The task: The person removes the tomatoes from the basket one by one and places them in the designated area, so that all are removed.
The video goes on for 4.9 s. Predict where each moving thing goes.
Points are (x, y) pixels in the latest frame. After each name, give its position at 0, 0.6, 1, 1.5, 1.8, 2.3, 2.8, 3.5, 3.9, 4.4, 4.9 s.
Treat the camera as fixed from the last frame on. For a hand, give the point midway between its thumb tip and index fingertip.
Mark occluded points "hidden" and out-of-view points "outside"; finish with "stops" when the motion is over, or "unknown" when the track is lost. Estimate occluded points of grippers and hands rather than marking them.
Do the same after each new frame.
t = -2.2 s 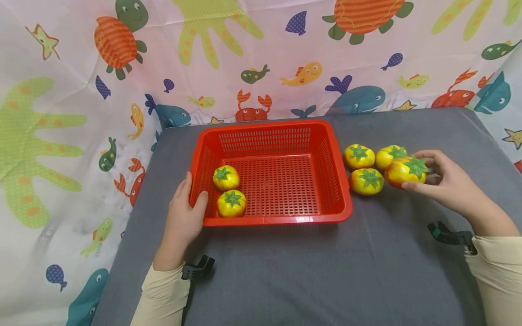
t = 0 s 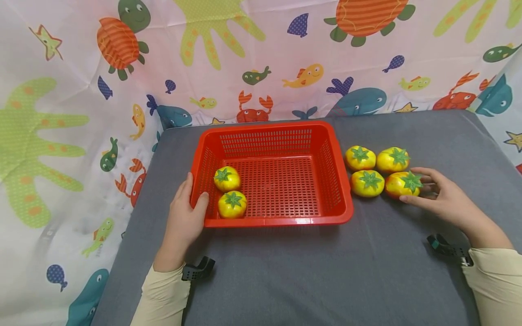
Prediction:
right hand: (405, 183) (413, 179) (417, 172) (408, 170) (397, 173) (382, 180) (364, 182) (344, 187) (339, 184) (328, 182) (317, 178)

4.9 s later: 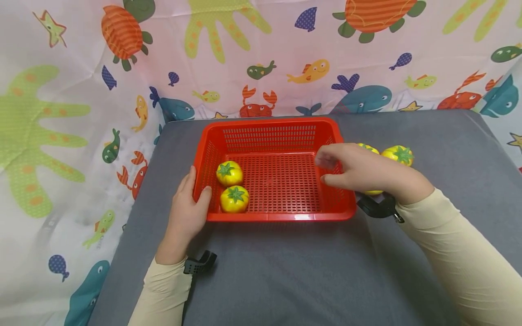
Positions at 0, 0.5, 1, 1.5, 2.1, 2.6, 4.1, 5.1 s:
right hand: (321, 175) (304, 171) (283, 169) (263, 177) (248, 183) (238, 191) (238, 198) (240, 197)

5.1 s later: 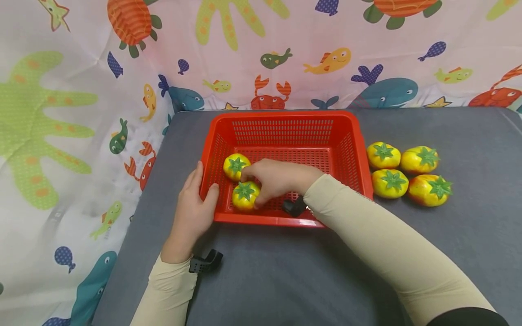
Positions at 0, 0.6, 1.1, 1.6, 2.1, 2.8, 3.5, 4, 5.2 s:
yellow toy tomato: (245, 196) (245, 183) (249, 178) (250, 168) (262, 163) (273, 169) (284, 165) (301, 174) (371, 185)
right hand: (249, 195) (247, 184) (250, 177) (253, 167) (261, 163) (273, 168) (285, 166) (301, 173) (369, 186)

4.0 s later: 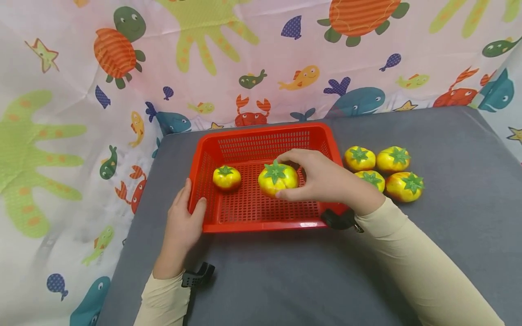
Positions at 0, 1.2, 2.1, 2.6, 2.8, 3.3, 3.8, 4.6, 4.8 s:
yellow toy tomato: (277, 180) (340, 185) (373, 191) (372, 206) (373, 210) stops
right hand: (278, 180) (340, 186) (372, 193) (370, 208) (372, 212) (372, 216) stops

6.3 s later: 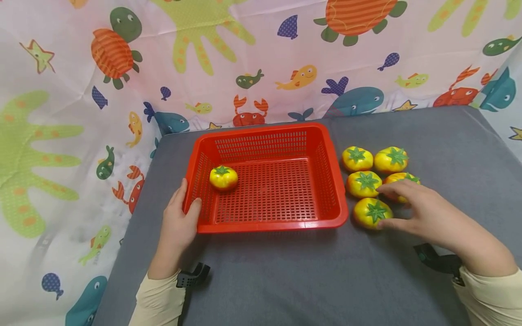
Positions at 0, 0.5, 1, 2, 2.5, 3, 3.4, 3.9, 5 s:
right hand: (377, 211) (373, 198) (359, 189) (312, 169) (291, 168) (270, 174) (258, 176) (243, 174) (223, 171)

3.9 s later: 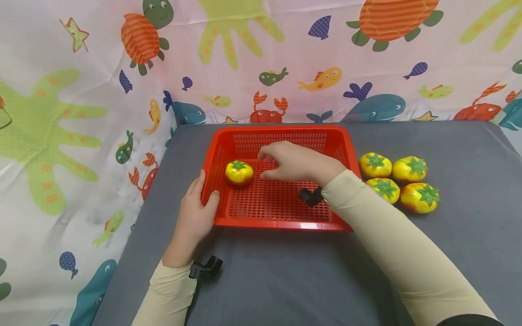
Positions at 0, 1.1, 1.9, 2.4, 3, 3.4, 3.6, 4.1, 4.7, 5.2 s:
yellow toy tomato: (239, 172) (239, 172) (237, 174) (238, 173) (243, 170) (246, 162) (248, 160) (252, 160) (255, 160) (259, 162)
right hand: (262, 171) (241, 166) (238, 176) (239, 176) (244, 173) (246, 166) (247, 164) (252, 163) (256, 163) (260, 165)

